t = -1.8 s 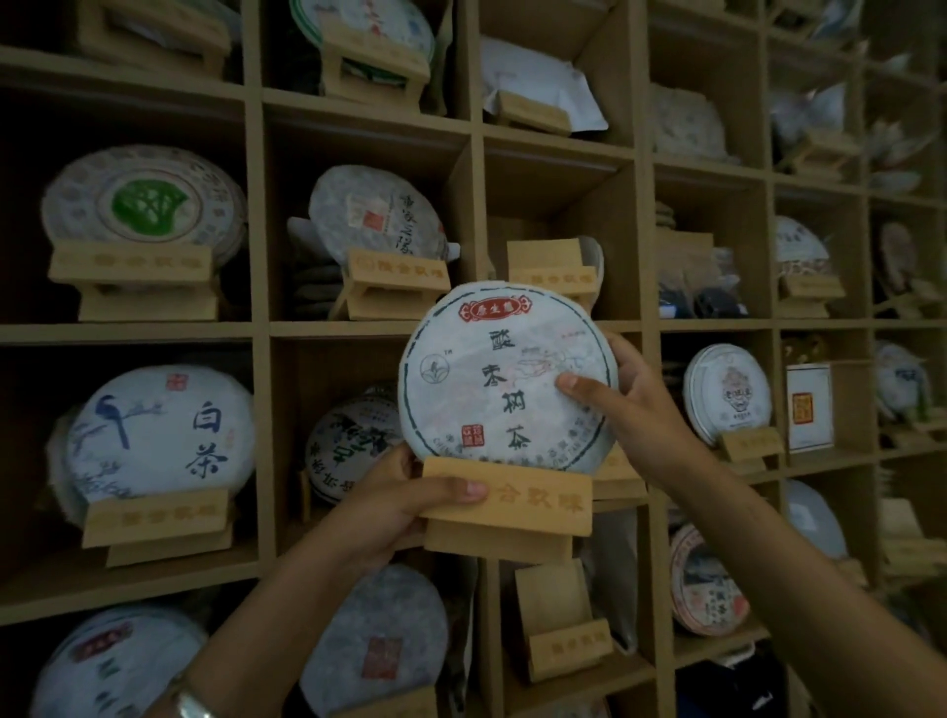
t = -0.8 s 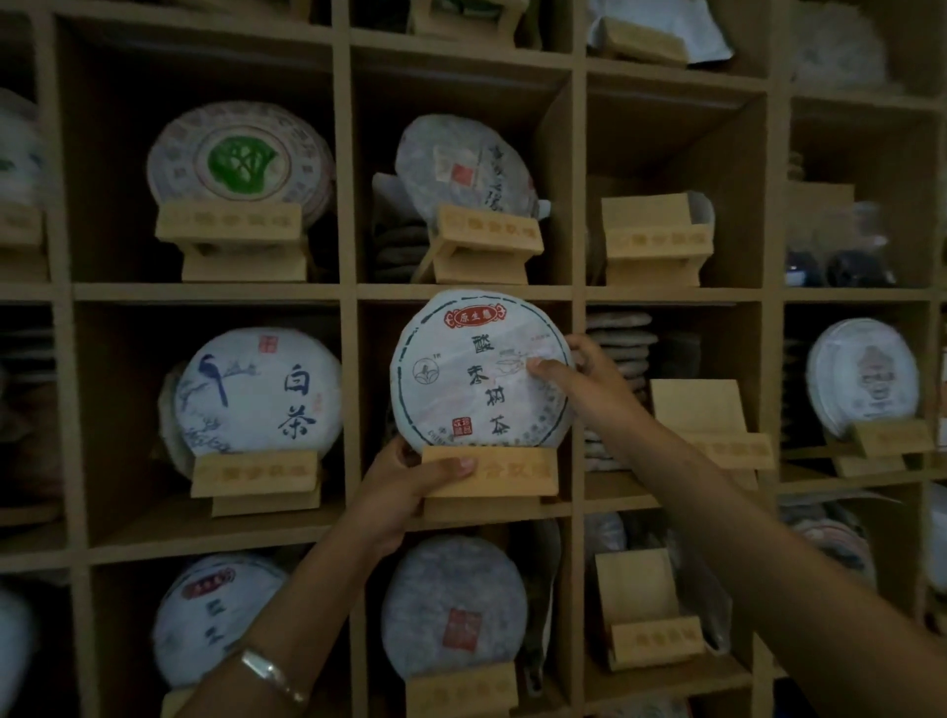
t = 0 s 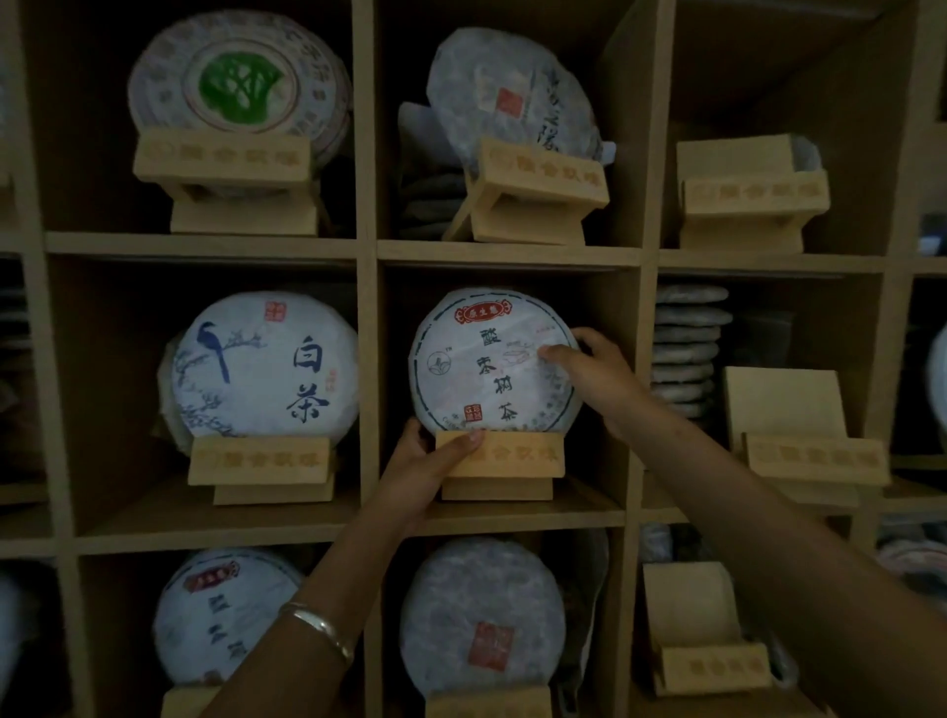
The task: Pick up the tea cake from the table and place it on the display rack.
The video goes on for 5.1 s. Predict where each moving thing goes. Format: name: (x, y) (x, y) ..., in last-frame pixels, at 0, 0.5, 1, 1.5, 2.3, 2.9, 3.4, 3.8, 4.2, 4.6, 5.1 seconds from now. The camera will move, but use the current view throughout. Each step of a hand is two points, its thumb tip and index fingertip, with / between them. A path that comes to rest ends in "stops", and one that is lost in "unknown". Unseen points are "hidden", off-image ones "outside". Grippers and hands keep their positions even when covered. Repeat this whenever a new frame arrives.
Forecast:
left hand: (484, 435)/(457, 408) (484, 434)/(444, 410) (460, 471)/(400, 427) (498, 493)/(485, 465) unknown
right hand: (540, 341)/(550, 335) (541, 345)/(566, 333) (572, 365)/(593, 314) (618, 439)/(618, 392) unknown

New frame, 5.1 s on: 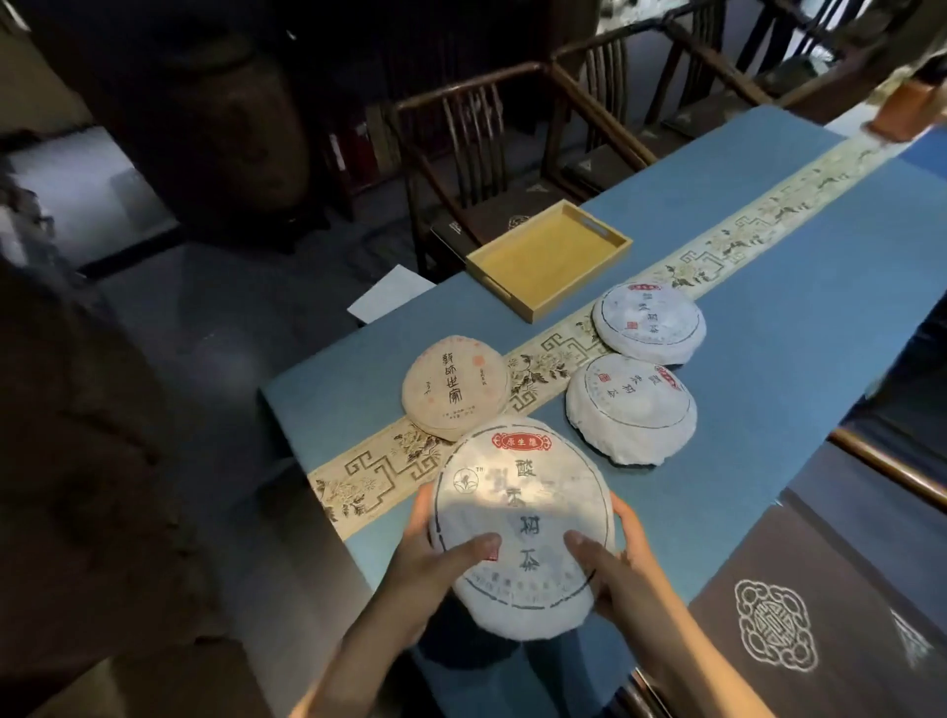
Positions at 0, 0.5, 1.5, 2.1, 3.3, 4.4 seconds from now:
white tea cake with red label and mottled wrapper: (522, 526) (400, 591) hidden hidden hidden hidden
left hand: (504, 550)/(469, 475) (365, 644)/(314, 564) unknown
right hand: (564, 539)/(585, 488) (449, 598)/(467, 504) unknown

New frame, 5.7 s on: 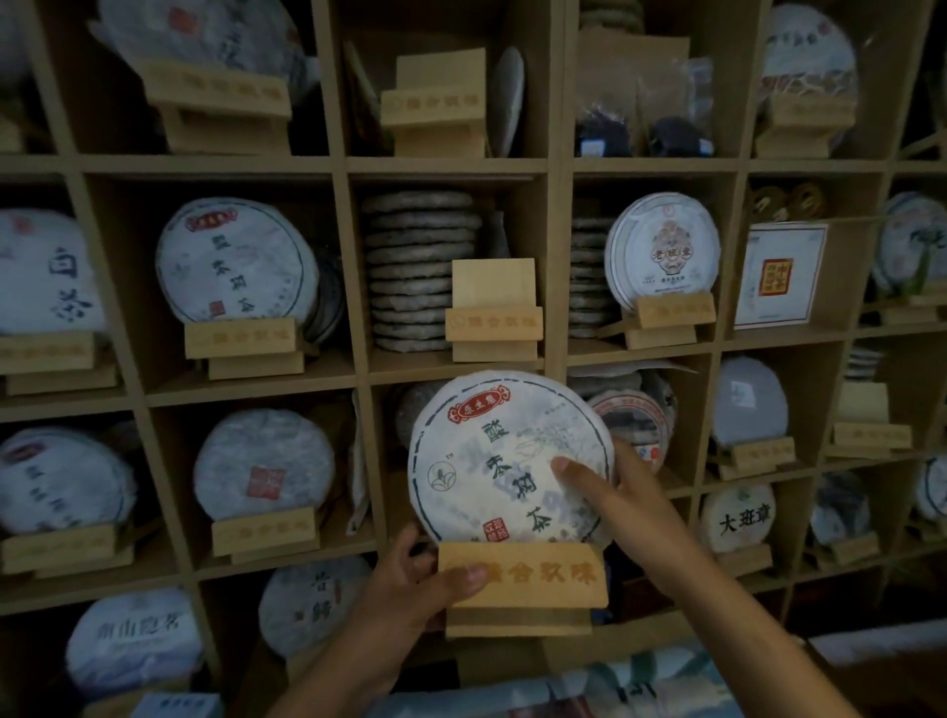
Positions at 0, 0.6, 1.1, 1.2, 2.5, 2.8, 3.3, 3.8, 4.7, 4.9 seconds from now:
white tea cake with red label and mottled wrapper: (511, 462) (462, 440) (449, 447) (447, 445) (440, 432) stops
wooden display stand: (521, 585) (473, 530) (457, 523) (454, 518) (444, 492) stops
left hand: (495, 593)/(466, 523) (449, 529)/(425, 484) (440, 520)/(421, 485) (436, 516)/(419, 481) (418, 519)/(409, 515) (482, 515)/(472, 503) (938, 644)/(921, 609) unknown
right hand: (556, 458)/(564, 433) (513, 446)/(510, 448) (494, 455)/(490, 455) (490, 451)/(484, 447) (495, 451)/(512, 435) (539, 488)/(546, 472) outside unknown

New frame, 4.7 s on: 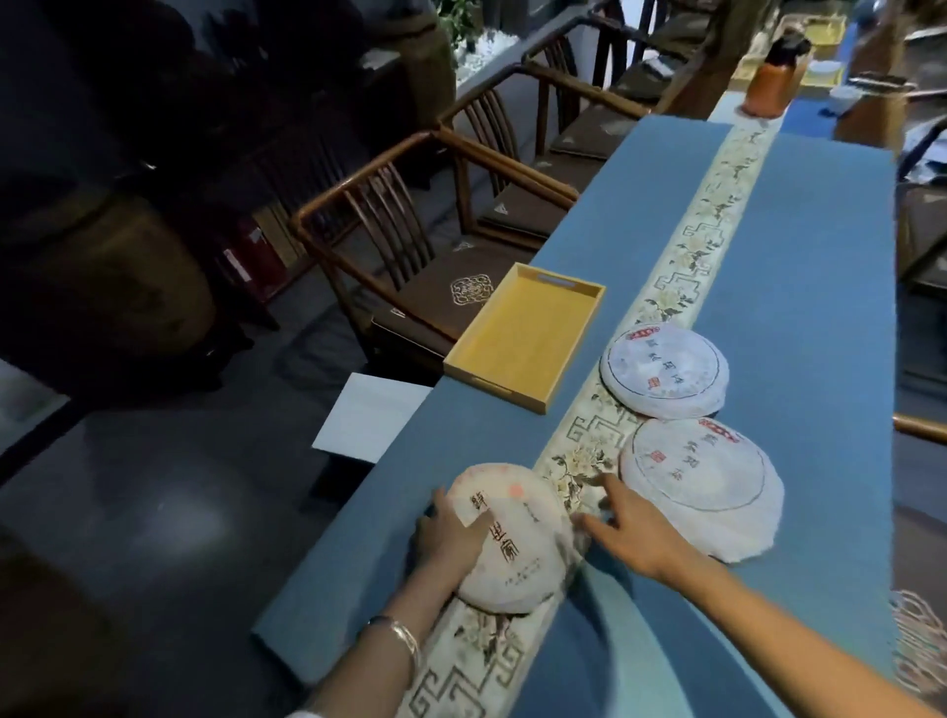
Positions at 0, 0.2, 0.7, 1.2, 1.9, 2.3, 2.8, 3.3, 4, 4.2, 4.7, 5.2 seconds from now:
beige tea cake with black calligraphy: (507, 536) (499, 538) (494, 522) (531, 510) outside hidden hidden hidden hidden hidden hidden hidden
left hand: (493, 513)/(439, 490) (475, 512)/(437, 497) (467, 492)/(453, 490) (460, 490)/(434, 463) outside unknown
right hand: (572, 514)/(587, 485) (522, 527)/(548, 518) (506, 507)/(522, 492) (559, 508)/(572, 484) outside/(331, 592) unknown

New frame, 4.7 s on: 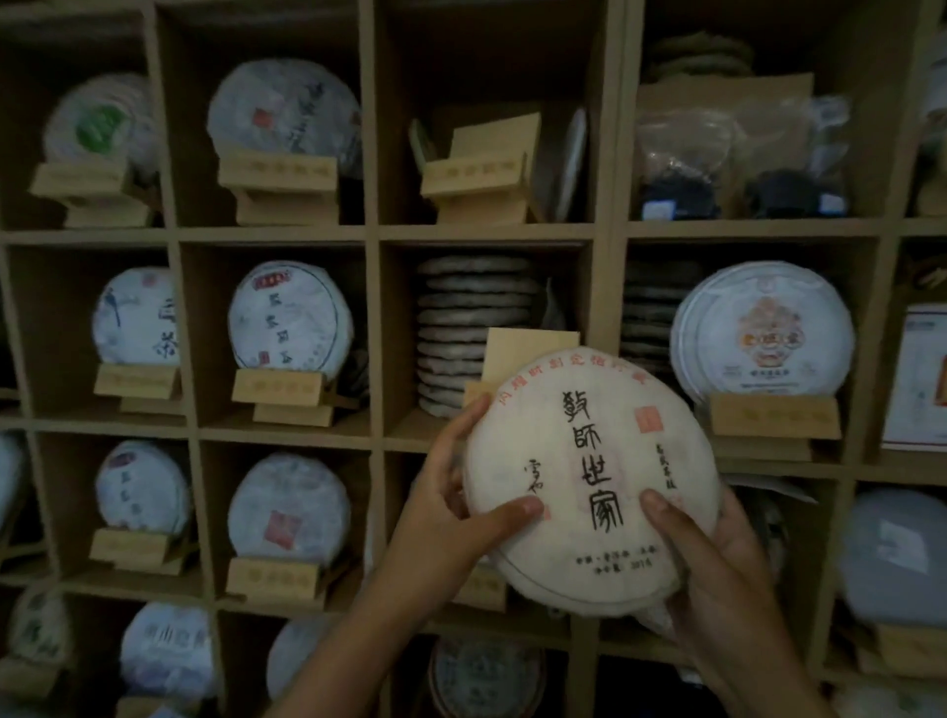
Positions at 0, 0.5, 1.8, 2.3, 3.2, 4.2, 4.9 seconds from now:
beige tea cake with black calligraphy: (590, 480) (516, 439) (661, 313) (652, 362) (522, 367) (503, 333) (510, 330)
wooden display stand: (521, 352) (521, 352) (607, 527) (614, 551) (532, 512) (505, 421) (510, 412)
left hand: (540, 506)/(486, 392) (439, 393)/(444, 377) (570, 541)/(569, 452) (584, 562)/(586, 466) (510, 496)/(506, 433) (490, 398)/(493, 387) (501, 388)/(488, 371)
right hand: (641, 505)/(653, 445) (584, 476)/(630, 427) (748, 362)/(804, 295) (740, 400)/(797, 340) (598, 385)/(652, 359) (558, 338)/(557, 328) (551, 368)/(563, 405)

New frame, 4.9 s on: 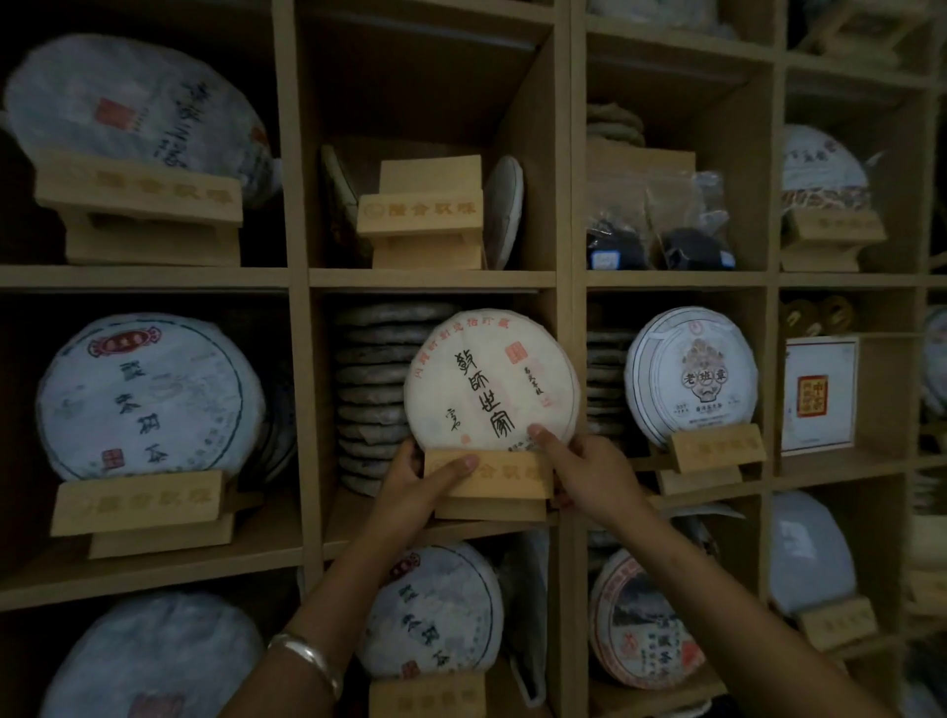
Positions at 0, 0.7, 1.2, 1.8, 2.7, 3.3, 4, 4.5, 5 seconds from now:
left hand: (475, 456)/(448, 436) (434, 497)/(414, 482) (540, 584)/(543, 581) unknown
right hand: (531, 426)/(541, 464) (580, 470)/(597, 487) (698, 584)/(714, 588) unknown

